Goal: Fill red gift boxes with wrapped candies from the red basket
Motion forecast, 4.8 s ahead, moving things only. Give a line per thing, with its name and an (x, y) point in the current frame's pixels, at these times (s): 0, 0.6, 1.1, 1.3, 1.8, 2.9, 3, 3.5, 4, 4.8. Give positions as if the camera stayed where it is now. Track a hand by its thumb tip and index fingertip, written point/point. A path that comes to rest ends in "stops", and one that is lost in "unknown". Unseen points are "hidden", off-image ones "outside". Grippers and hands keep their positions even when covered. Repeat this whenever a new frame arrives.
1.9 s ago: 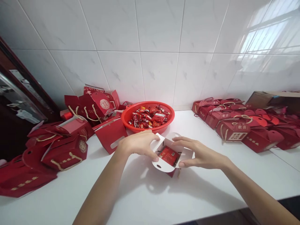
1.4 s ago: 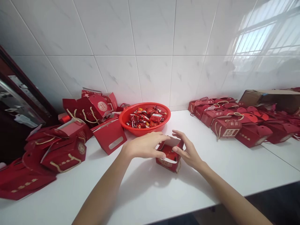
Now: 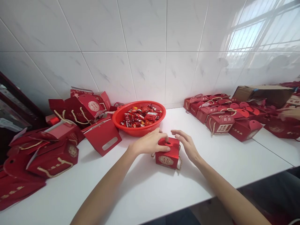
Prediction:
small red gift box with rope handles and gold emblem: (168, 154) (167, 152) (167, 152) (167, 152) (172, 147) (241, 142) (237, 136) (232, 131) (224, 129) (224, 129)
tall red gift box with oblong window: (103, 136) (103, 136) (103, 136) (103, 136) (103, 136) (103, 136) (103, 136) (103, 136) (103, 136) (112, 145)
left hand: (170, 149)/(166, 145) (170, 147)/(165, 143) (170, 144)/(164, 143) (167, 144)/(165, 140) (172, 130)/(176, 118) (175, 145)/(177, 133) (175, 146)/(178, 136) (174, 168)/(180, 159) (96, 131)/(97, 126) (99, 123)/(98, 128)
right hand: (176, 134)/(171, 133) (177, 148)/(178, 155) (187, 138)/(188, 136) (185, 135)/(185, 131) (169, 131)/(171, 124) (247, 118)/(251, 117) (248, 118)/(251, 117) (235, 115)/(240, 115) (217, 113)/(215, 105) (184, 133)/(182, 134)

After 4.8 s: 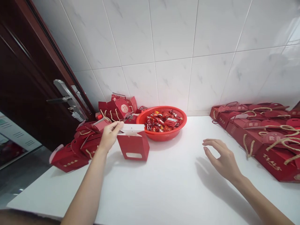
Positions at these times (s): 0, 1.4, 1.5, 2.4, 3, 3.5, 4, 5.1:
tall red gift box with oblong window: (133, 144) (163, 159) stops
left hand: (126, 123)/(125, 127) (161, 138)/(168, 126) (161, 138)/(169, 126) (168, 122)/(166, 123) (169, 117)/(165, 123) (166, 128)/(170, 122) (173, 131)/(176, 125) (162, 120)/(166, 119)
right hand: (206, 147)/(204, 147) (187, 159)/(186, 163) stops

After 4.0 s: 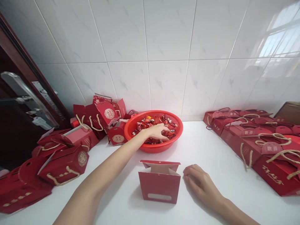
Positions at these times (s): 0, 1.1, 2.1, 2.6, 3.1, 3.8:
left hand: (168, 141)/(171, 133) (155, 128)/(160, 127) (154, 129)/(152, 132) (156, 123)/(157, 126) (150, 120)/(153, 124) (151, 127)/(150, 124)
right hand: (187, 175)/(184, 180) (187, 174)/(185, 179) (170, 134)/(167, 130) (160, 119)/(162, 120) (162, 119)/(163, 119) (162, 117)/(164, 118)

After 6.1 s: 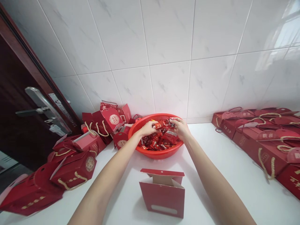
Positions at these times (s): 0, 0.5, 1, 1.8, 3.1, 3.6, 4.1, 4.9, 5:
left hand: (160, 131)/(161, 129) (157, 121)/(161, 127) (155, 129)/(162, 125) (157, 142)/(161, 136) (161, 134)/(160, 135) (160, 132)/(160, 130) (161, 128)/(159, 127) (152, 137)/(152, 136) unknown

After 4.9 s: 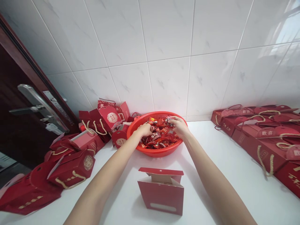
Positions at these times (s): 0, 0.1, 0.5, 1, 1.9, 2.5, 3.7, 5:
handful of wrapped candies: (170, 122) (172, 121) (178, 119) (177, 119) (174, 120) (173, 120) (172, 120) (176, 117)
right hand: (168, 121)/(170, 119) (171, 120)/(173, 117) (177, 117)/(180, 115) (176, 117)/(179, 116) (173, 117)/(177, 116) (170, 118)/(171, 117) (170, 117)/(172, 115) (178, 113)/(180, 115)

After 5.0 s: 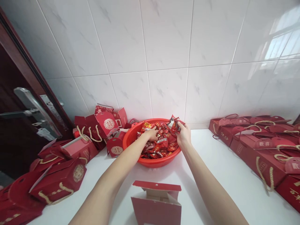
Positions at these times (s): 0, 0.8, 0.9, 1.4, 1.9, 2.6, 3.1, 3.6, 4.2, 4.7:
tall red gift box with oblong window: (157, 206) (157, 206) (157, 206) (157, 206) (164, 204) (163, 208) stops
handful of wrapped candies: (174, 125) (170, 125) (170, 125) (176, 144) (162, 180) (157, 183) (155, 189) (158, 184) (160, 189) (160, 181)
left hand: (157, 140)/(161, 133) (159, 135)/(159, 136) (159, 133)/(161, 134) (136, 187)/(140, 193) (159, 197)/(159, 166) (159, 207)/(163, 173) (158, 204)/(163, 174) (157, 203)/(162, 176) (158, 204)/(163, 174) (157, 203)/(162, 168)
right hand: (176, 121)/(179, 123) (173, 120)/(175, 121) (173, 120)/(174, 122) (185, 139)/(180, 133) (166, 183)/(160, 173) (167, 189)/(158, 196) (169, 192)/(155, 197) (165, 187)/(154, 192) (161, 191)/(158, 198) (170, 179)/(158, 178)

